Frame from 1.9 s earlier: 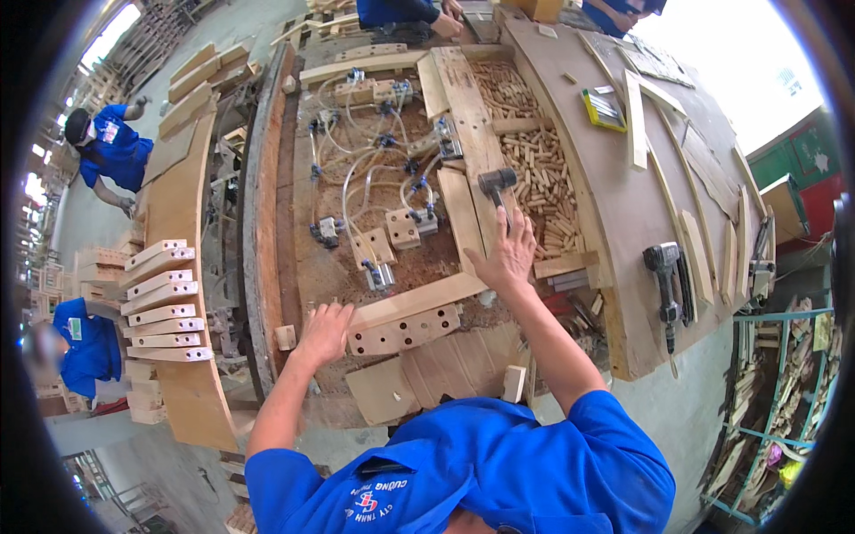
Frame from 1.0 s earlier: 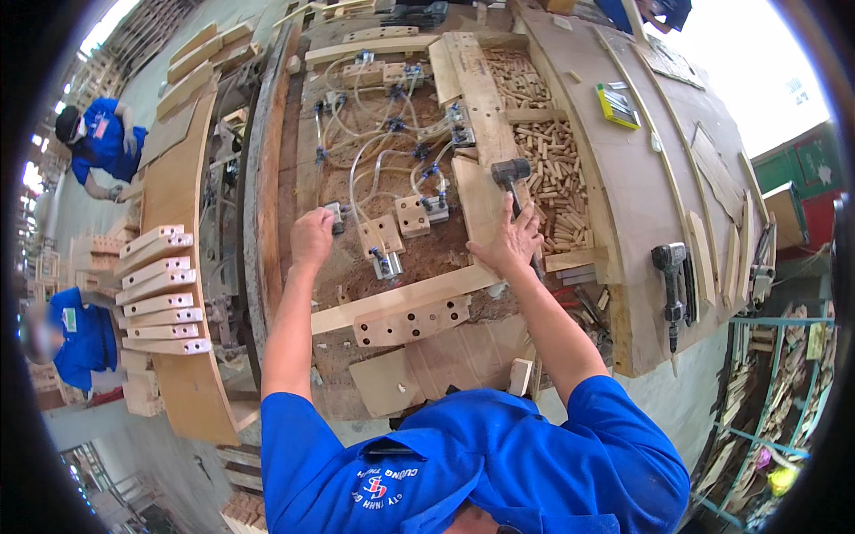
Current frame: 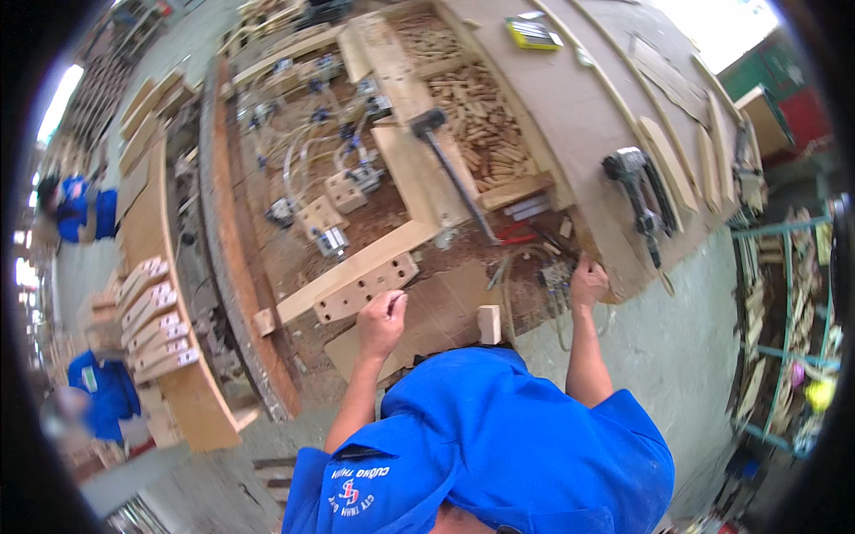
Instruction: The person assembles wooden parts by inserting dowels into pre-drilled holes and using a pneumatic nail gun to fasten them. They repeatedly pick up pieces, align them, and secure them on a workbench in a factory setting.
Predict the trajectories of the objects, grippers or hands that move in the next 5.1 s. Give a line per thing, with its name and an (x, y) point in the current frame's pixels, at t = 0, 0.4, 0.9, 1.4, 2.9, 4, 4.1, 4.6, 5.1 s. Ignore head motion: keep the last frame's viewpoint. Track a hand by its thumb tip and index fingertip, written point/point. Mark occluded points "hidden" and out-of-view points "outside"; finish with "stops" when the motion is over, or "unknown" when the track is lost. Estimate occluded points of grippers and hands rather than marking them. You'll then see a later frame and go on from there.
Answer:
right hand: (586, 248)/(585, 264) (587, 246)/(584, 266) (588, 246)/(587, 267) (586, 254)/(588, 263) (577, 265)/(584, 258) (575, 264)/(584, 257) (575, 264)/(584, 257) (579, 258)/(586, 258) (555, 237)/(563, 230)

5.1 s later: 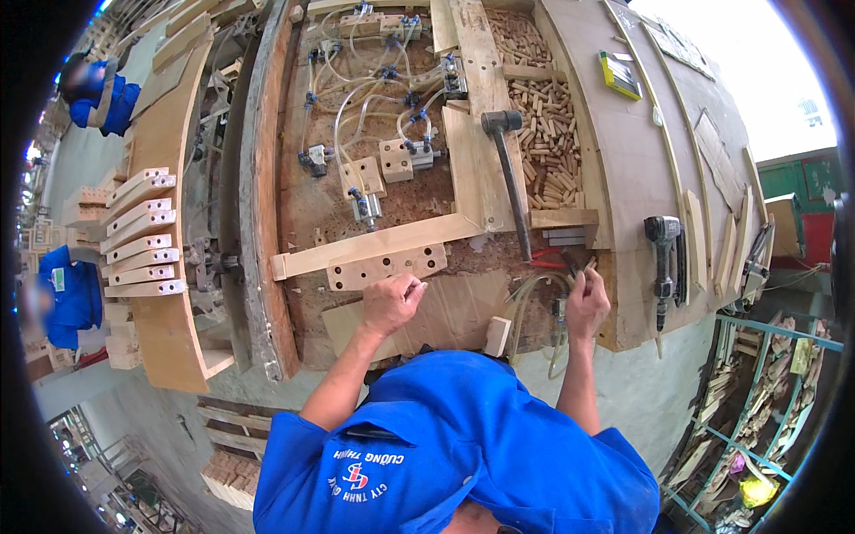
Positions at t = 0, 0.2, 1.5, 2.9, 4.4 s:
grey pneumatic nail gun: (665, 255) (665, 255) (532, 253) (579, 256) (664, 262)
left hand: (425, 286)/(416, 289) (425, 287)/(416, 290) (503, 261)/(499, 249) (513, 262)/(513, 250) (339, 230)/(331, 239)
right hand: (582, 274)/(590, 269) (609, 246)/(619, 241) (525, 227)/(509, 239) (580, 233)/(571, 246) (579, 308)/(596, 297)

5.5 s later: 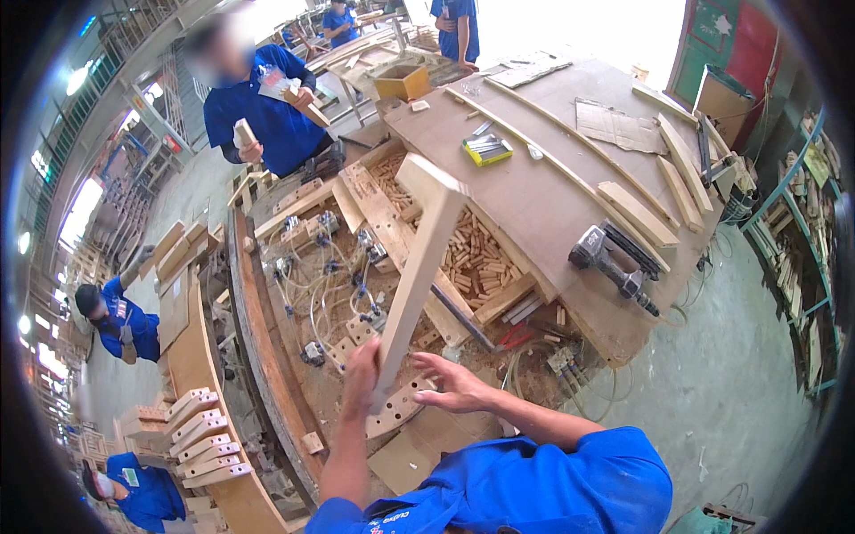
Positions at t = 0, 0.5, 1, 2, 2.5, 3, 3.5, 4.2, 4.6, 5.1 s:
L-shaped wooden assembly: (422, 256) (500, 123) (484, 119) (435, 126) stops
long drilled wooden piece: (216, 477) (216, 477) (216, 477) (227, 488) (359, 431) (380, 425) stops
short drilled wooden piece: (211, 466) (211, 466) (211, 466) (221, 475) (351, 418) (376, 414) (378, 411) stops
left hand: (375, 340)/(389, 346) (386, 298)/(392, 291) (323, 437)/(327, 434) (220, 484)/(207, 469) (362, 451)/(342, 421) (390, 441)/(376, 411) (406, 426)/(378, 400) stops
right hand: (416, 396)/(415, 356) (521, 193)/(538, 181) (500, 164)/(516, 153) (517, 282)/(517, 267) (482, 283)/(484, 274) (462, 279)/(466, 275) (433, 389)/(435, 384) (421, 398)/(429, 391) (472, 287)/(479, 280) (450, 353)/(447, 351)

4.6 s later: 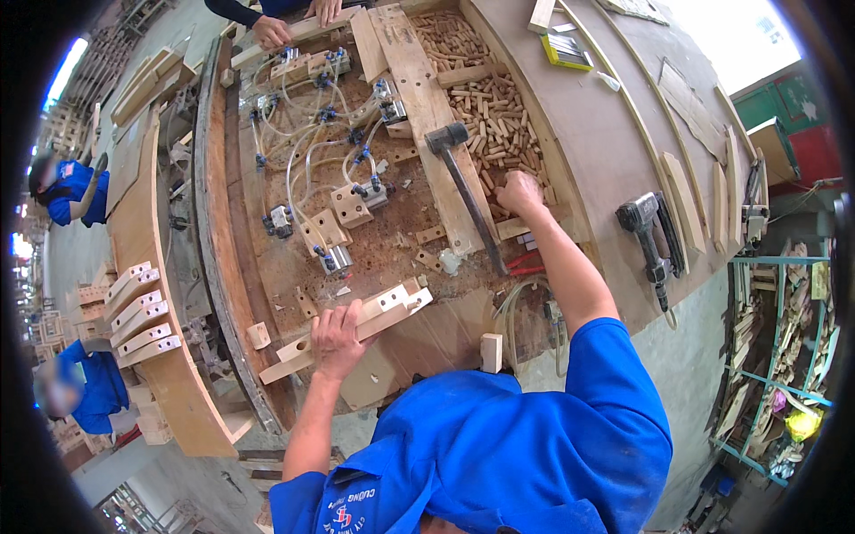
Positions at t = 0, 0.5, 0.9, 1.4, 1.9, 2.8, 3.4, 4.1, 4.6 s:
long drilled wooden piece: (361, 332) (358, 332) (357, 332) (355, 334) (404, 256) (345, 361) (384, 387) (392, 382) (386, 306)
short drilled wooden piece: (365, 312) (364, 313) (364, 311) (367, 312) (372, 247) (437, 282) (433, 308) (445, 304) (448, 247)
small wooden dowel: (414, 304) (415, 303) (413, 303) (413, 301) (405, 224) (394, 320) hidden hidden hidden
small wooden dowel: hidden (454, 262) (429, 295) (424, 295) (423, 195) (385, 288) hidden hidden hidden
left hand: (381, 332)/(358, 300) (380, 332)/(358, 300) (379, 331)/(358, 300) (382, 331)/(359, 299) (403, 300)/(358, 257) (379, 357)/(319, 292) (397, 381)/(338, 313) (410, 402)/(358, 292) (385, 343)/(364, 225)
right hand: (497, 190)/(506, 184) (463, 265)/(460, 261) (432, 294)/(436, 289) (426, 300)/(423, 288) (382, 285)/(388, 240) (475, 344)/(462, 269) (483, 374)/(478, 314) (498, 376)/(483, 304) (472, 320)/(474, 243)

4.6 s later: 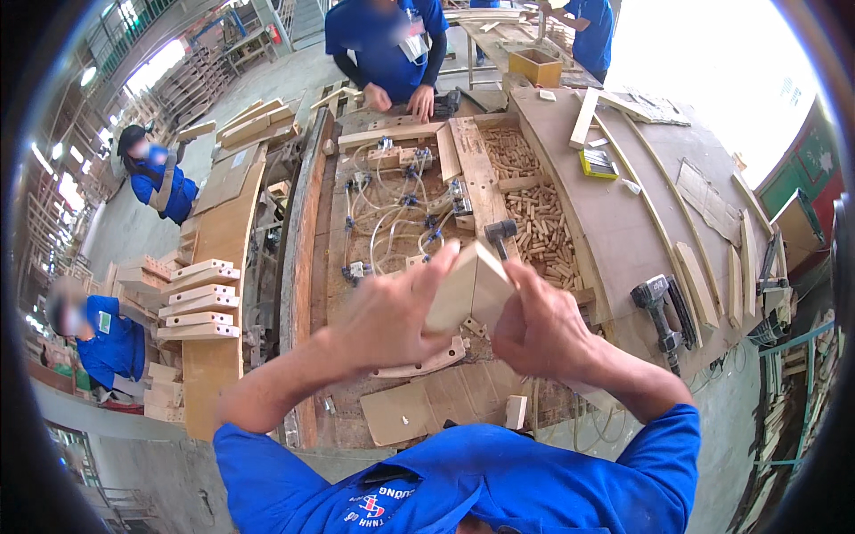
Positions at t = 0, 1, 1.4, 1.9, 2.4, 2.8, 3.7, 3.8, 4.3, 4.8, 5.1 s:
long drilled wooden piece: (452, 291) (407, 332) (406, 339) stops
short drilled wooden piece: (492, 284) (466, 269) (466, 269) (468, 262) (467, 264) (473, 272) stops
left hand: (441, 331)/(448, 244) (390, 354)/(391, 323) (351, 365)/(358, 341) (352, 366)/(362, 346) (352, 272)/(349, 270) (352, 283)/(347, 280) (458, 346)/(454, 346) (462, 343)/(456, 343) stops
right hand: (502, 327)/(507, 268) (478, 348)/(481, 342) (493, 286)/(521, 250) (474, 300)/(506, 249) (472, 300)/(504, 248) (493, 298)/(523, 261) (603, 365)/(609, 360) (601, 370)/(611, 360) (606, 371)/(612, 371) stops

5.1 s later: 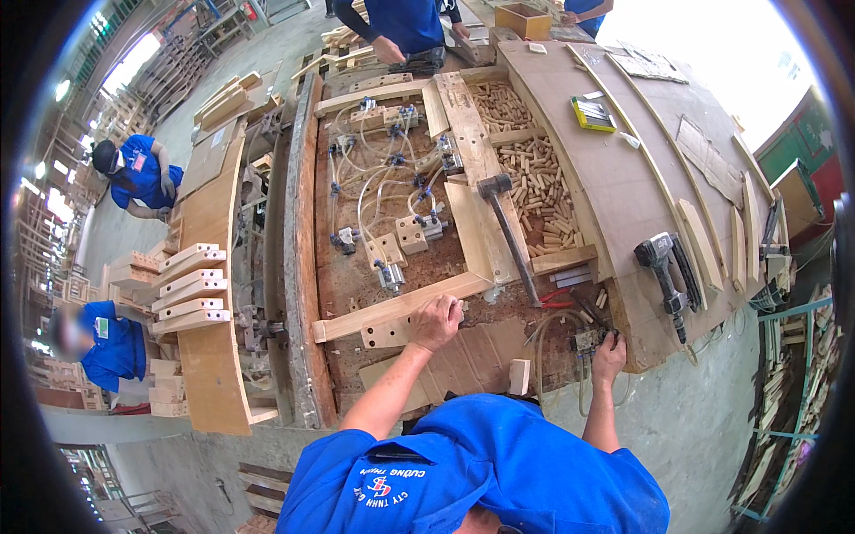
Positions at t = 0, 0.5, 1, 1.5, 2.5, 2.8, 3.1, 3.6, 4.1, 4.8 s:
black rubber mallet: (505, 223) (505, 223) (505, 223) (505, 223) (505, 223) (505, 223) (507, 219) (547, 228) (493, 236) (492, 211)
right hand: (607, 328)/(614, 326) (603, 330)/(612, 323) (599, 333)/(607, 327) (599, 333)/(607, 327) (607, 331)/(617, 327) (544, 271)/(553, 261) (509, 243)/(519, 237) (512, 271)/(517, 275) (503, 279)/(511, 284) (620, 251)/(636, 235)

